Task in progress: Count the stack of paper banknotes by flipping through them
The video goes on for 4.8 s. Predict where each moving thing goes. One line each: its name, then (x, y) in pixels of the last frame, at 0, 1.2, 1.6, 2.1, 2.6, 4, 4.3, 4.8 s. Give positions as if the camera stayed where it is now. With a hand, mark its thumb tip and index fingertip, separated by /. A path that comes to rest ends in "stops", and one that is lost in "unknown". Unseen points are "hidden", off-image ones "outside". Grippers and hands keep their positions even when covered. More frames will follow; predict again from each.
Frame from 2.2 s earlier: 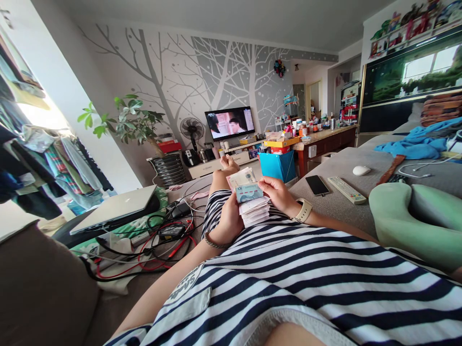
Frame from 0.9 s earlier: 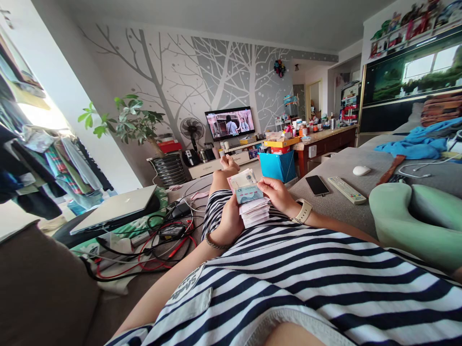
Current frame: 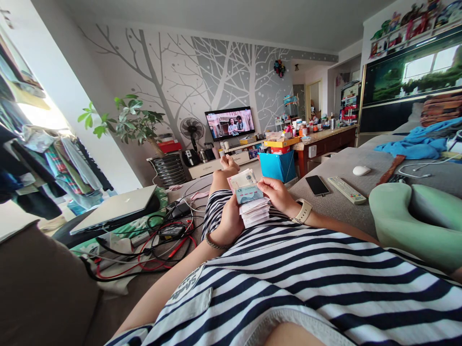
right hand: (257, 184)/(262, 193) (258, 184)/(260, 193) (254, 195)/(262, 193) (256, 185)/(264, 190) (256, 188)/(258, 193) stops

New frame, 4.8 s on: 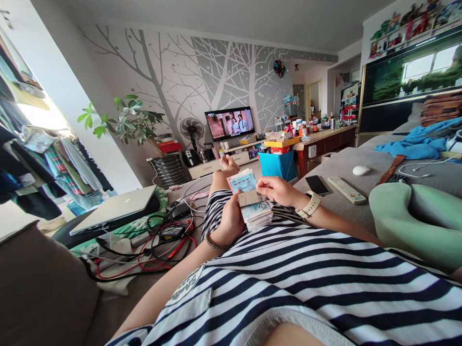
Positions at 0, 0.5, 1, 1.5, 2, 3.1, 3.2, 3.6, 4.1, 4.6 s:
right hand: (256, 191)/(259, 194) (256, 191)/(260, 194) (257, 190)/(265, 198) (257, 189)/(261, 201) (255, 202)/(263, 196) (256, 185)/(259, 189) stops

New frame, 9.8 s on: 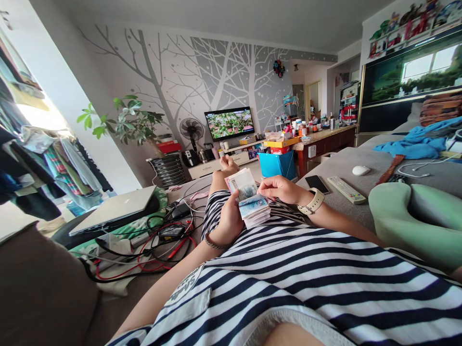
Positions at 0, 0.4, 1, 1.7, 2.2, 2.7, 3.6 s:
right hand: (260, 194)/(262, 198) (260, 193)/(262, 198) (260, 193)/(261, 197) (260, 189)/(261, 200) (256, 186)/(264, 187) (258, 185)/(261, 190) (258, 186)/(261, 191)

